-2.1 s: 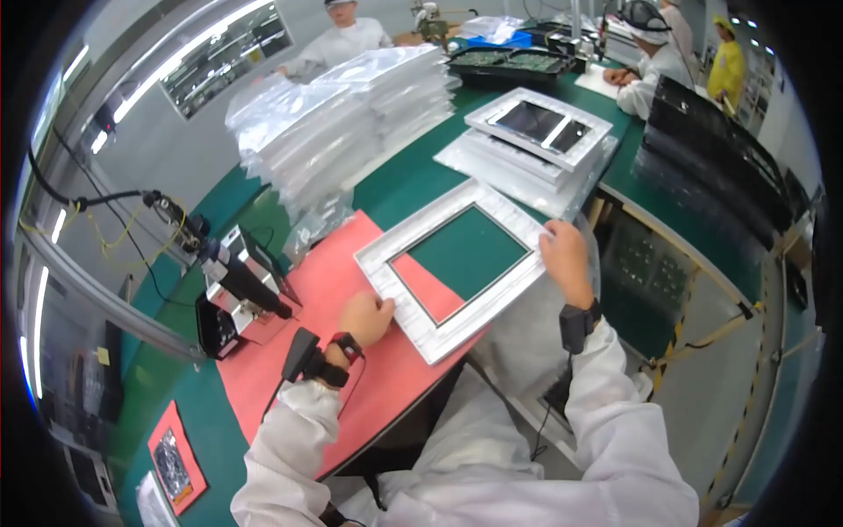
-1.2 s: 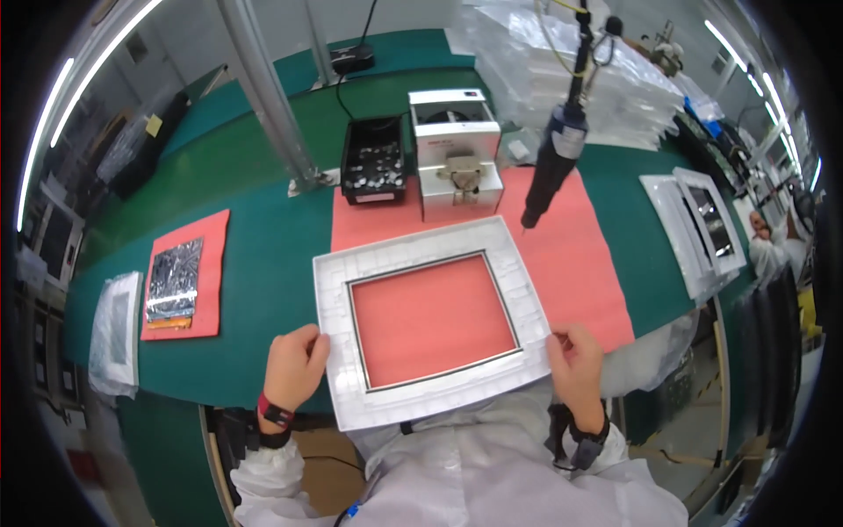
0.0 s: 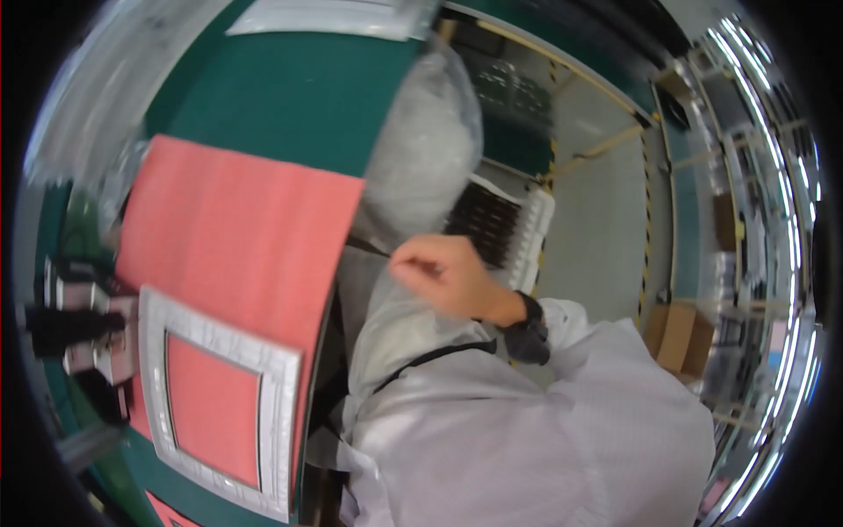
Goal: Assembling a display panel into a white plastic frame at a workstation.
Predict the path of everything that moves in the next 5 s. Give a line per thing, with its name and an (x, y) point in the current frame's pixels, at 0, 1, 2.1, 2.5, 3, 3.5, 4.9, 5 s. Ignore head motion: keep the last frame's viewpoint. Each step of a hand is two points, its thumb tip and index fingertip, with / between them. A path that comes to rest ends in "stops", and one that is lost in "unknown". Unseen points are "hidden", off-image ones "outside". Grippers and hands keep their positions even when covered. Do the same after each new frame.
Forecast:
display panel with orange circuit strip: hidden (465, 266) (469, 261) (468, 260) (466, 261) (466, 261) (500, 239) (504, 238)
right hand: (404, 269)/(405, 269) (462, 259)/(458, 261) (470, 276)/(466, 268) (469, 271)/(466, 264) (467, 271)/(465, 267) (465, 265)/(465, 269) (527, 247)/(530, 243) (533, 245)/(537, 243)

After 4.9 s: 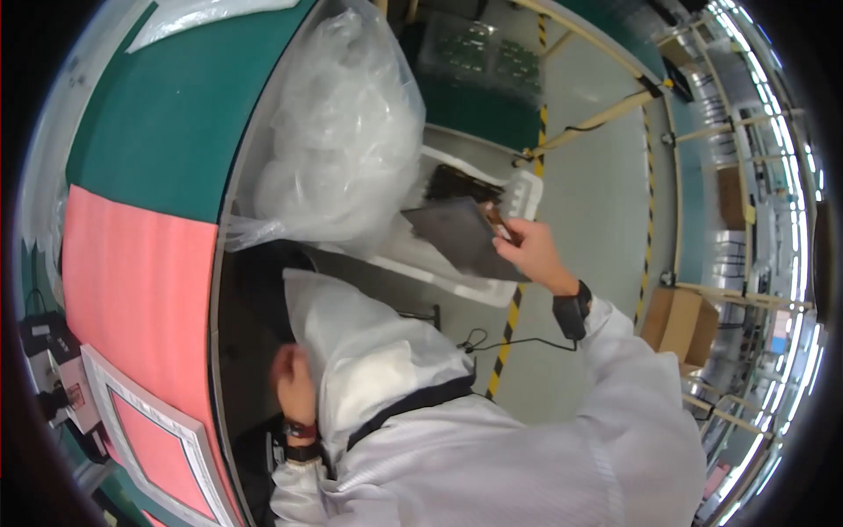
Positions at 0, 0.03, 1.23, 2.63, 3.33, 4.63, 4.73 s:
display panel with orange circuit strip: (464, 237) (468, 236) outside outside outside outside outside
left hand: (301, 359)/(304, 361) (314, 345)/(318, 345) outside outside outside outside outside
right hand: (497, 246)/(502, 241) (505, 244)/(511, 241) outside (140, 523)/(146, 517) unknown

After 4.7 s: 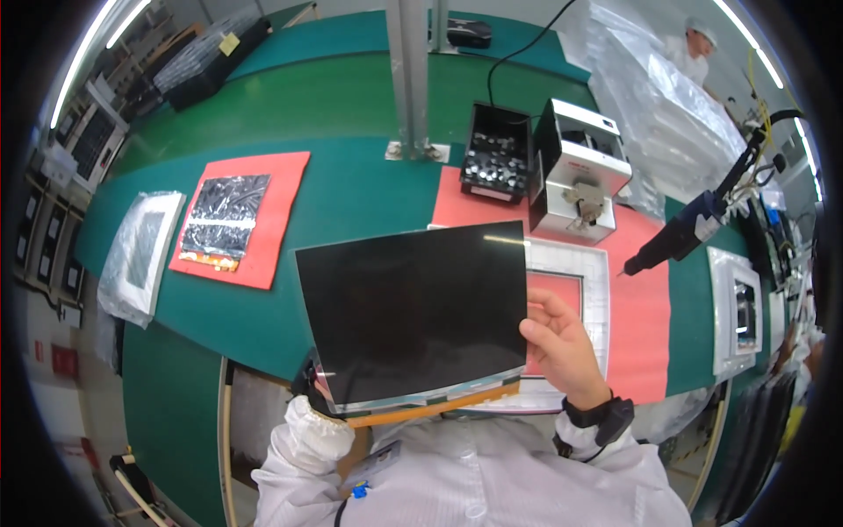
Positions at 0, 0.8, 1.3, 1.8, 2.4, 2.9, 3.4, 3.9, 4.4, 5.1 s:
display panel with orange circuit strip: (415, 320) (413, 321) (408, 323) (418, 300) (384, 282) (462, 286) (460, 332) (457, 334) (458, 338) (448, 335)
clear protective film: hidden hidden hidden hidden hidden (462, 279) (461, 326) (458, 328) (458, 332) (447, 330)
left hand: (339, 308)/(358, 276) (356, 320)/(383, 290) (359, 340)/(380, 300) (428, 355)/(428, 304) (449, 311)/(453, 259) (320, 296)/(318, 240) (375, 337)/(377, 314) (372, 337)/(374, 316) (384, 343)/(390, 326) (394, 299)/(402, 307)
right hand: (523, 325)/(516, 292) (523, 337)/(511, 301) (529, 325)/(516, 290) (544, 294)/(581, 227) (357, 469)/(306, 427) (601, 299)/(569, 252) (539, 343)/(541, 313) (532, 343)/(539, 313) (550, 352)/(555, 322) (408, 278)/(400, 262)

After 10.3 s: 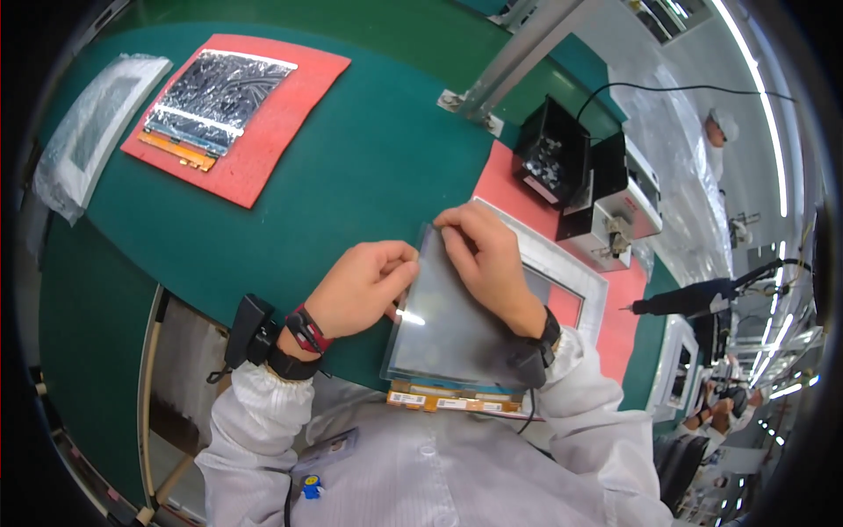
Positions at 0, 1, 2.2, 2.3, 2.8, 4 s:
display panel with orange circuit strip: (461, 323) (469, 322) (484, 332) (486, 330) (499, 330) (485, 329)
clear protective film: (461, 318) (466, 317) (487, 330) (513, 334) (577, 364) (521, 256)
left hand: (418, 268)/(423, 275) (412, 260)/(420, 271) (422, 293)/(407, 272) (421, 296)/(409, 273) (403, 288)/(396, 263) (576, 453)/(557, 262)
right hand: (448, 235)/(443, 223) (491, 276)/(489, 273) (550, 323)/(561, 314) (575, 330)/(581, 317) (632, 366)/(638, 354) (675, 286)/(703, 199)

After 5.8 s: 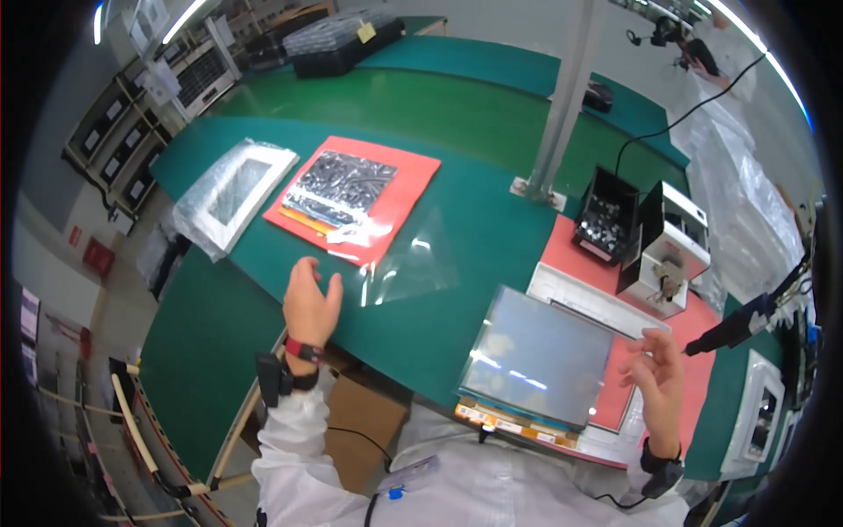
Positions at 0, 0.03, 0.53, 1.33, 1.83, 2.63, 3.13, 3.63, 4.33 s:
display panel with orange circuit strip: (540, 362) (540, 362) (547, 359) (685, 375) (580, 375) (589, 382) (584, 382) (587, 382) (577, 378)
left hand: (343, 276)/(326, 267) (346, 279)/(330, 269) (469, 339)/(473, 354) (591, 413)/(614, 376) (495, 350)/(514, 344) (493, 370)/(502, 341) (493, 369)/(501, 342) (494, 367)/(503, 341) (479, 365)/(489, 339)
right hand: (635, 367)/(644, 332) (635, 369)/(643, 335) (585, 378)/(582, 356) (724, 371)/(741, 309) (649, 394)/(650, 367) (653, 401)/(655, 379) (647, 399)/(650, 379) (649, 401)/(653, 380) (633, 406)/(651, 384)

